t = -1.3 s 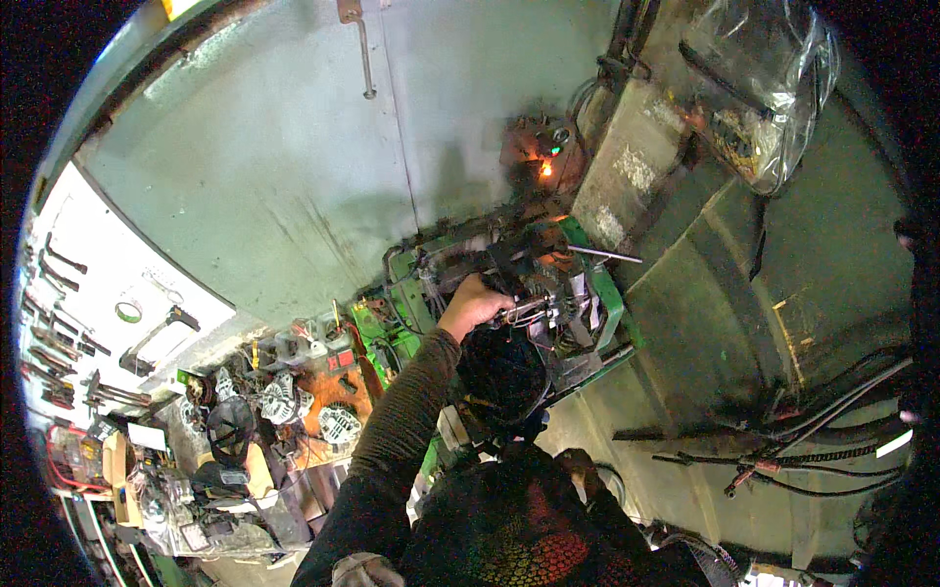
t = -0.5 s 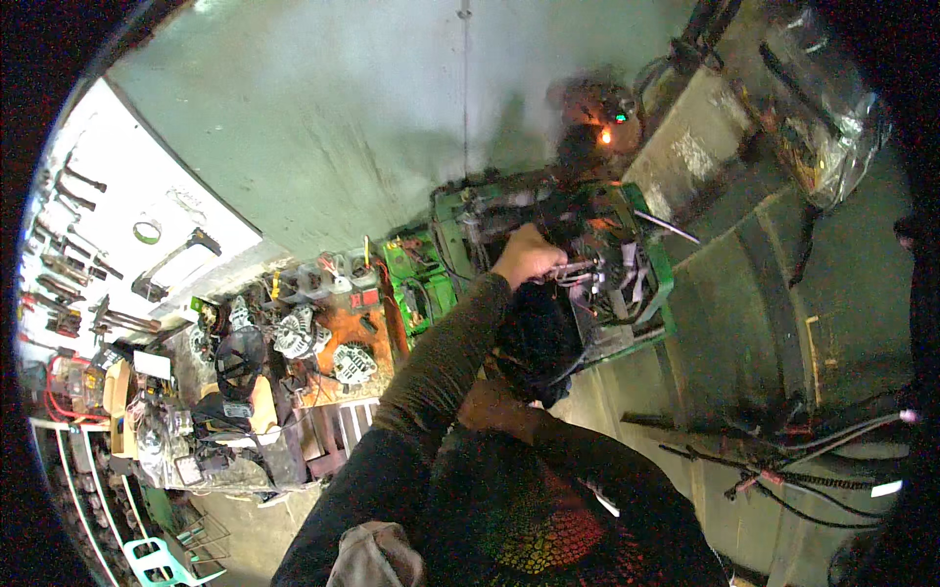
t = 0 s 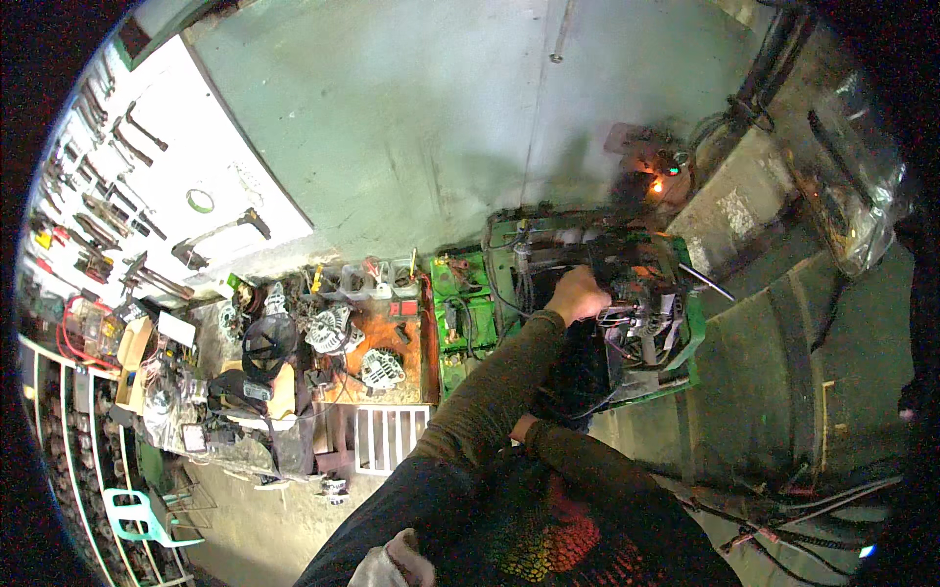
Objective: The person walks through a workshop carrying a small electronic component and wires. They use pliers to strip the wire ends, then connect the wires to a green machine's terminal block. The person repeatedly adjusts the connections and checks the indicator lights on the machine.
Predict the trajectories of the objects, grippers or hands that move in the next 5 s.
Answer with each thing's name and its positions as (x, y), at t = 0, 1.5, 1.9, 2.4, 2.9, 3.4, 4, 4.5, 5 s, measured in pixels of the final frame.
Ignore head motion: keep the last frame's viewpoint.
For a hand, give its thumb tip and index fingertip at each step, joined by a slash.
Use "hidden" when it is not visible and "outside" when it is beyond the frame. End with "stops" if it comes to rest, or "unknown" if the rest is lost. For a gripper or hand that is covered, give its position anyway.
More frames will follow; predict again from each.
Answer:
right hand: (474, 418)/(467, 401) (458, 400)/(453, 384) (456, 398)/(450, 381) (455, 396)/(450, 379) (484, 389)/(471, 376) (472, 395)/(464, 381) (470, 402)/(468, 385) (472, 411)/(474, 387) (524, 439)/(523, 406)

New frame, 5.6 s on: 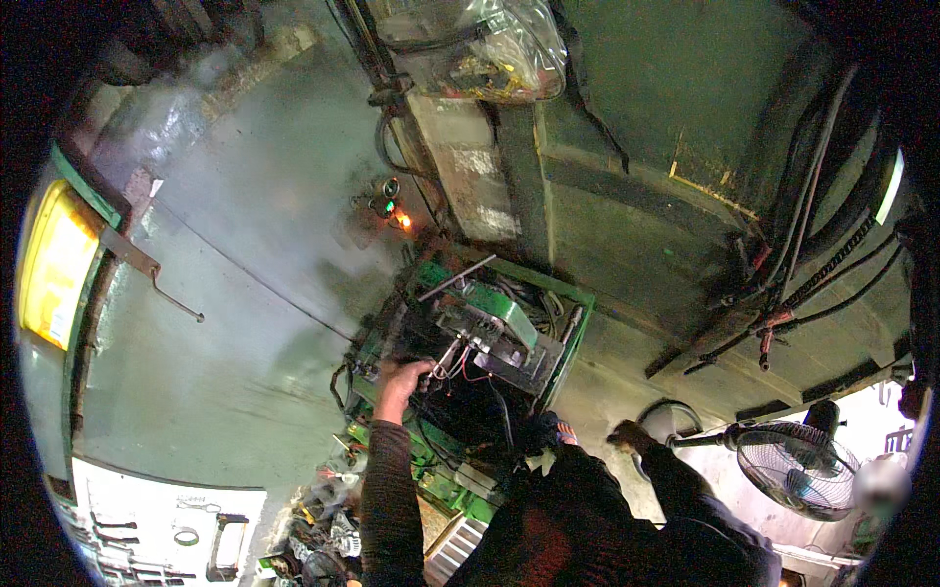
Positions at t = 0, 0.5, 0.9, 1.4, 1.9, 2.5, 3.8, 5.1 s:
metal jumper clamp with black cable: (438, 367) (437, 369) (440, 369) (445, 365) (446, 362) (447, 361) (456, 356) (270, 310)
left hand: (432, 367)/(428, 362) (428, 368)/(425, 363) (433, 365)/(428, 360) (430, 362)/(435, 363) (437, 362)/(431, 359) (438, 365)/(431, 361) (449, 342)/(445, 363) (233, 322)/(265, 324)
right hand: (606, 447)/(608, 443) (610, 465)/(608, 460) (589, 450)/(590, 449) (600, 452)/(596, 449) (597, 449)/(597, 447) (599, 449)/(600, 445) (606, 455)/(603, 450) (587, 418)/(592, 435)

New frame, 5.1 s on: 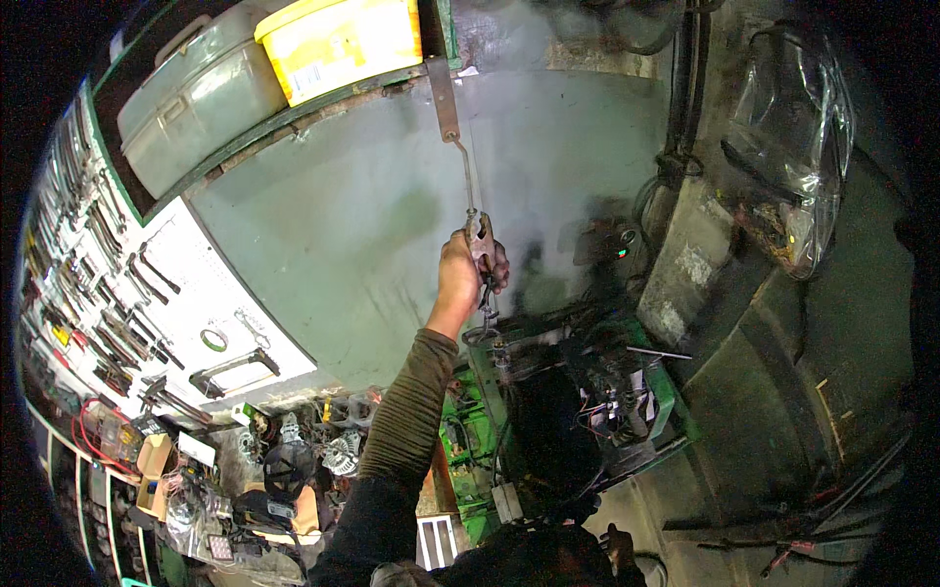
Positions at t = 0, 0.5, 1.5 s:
metal jumper clamp with black cable: (480, 244) (466, 226) (428, 203)
left hand: (463, 229)/(490, 255) (449, 205)/(479, 228) (601, 400)/(593, 404)
right hand: (611, 519)/(601, 535) (607, 522)/(599, 536) (610, 474)/(608, 470)

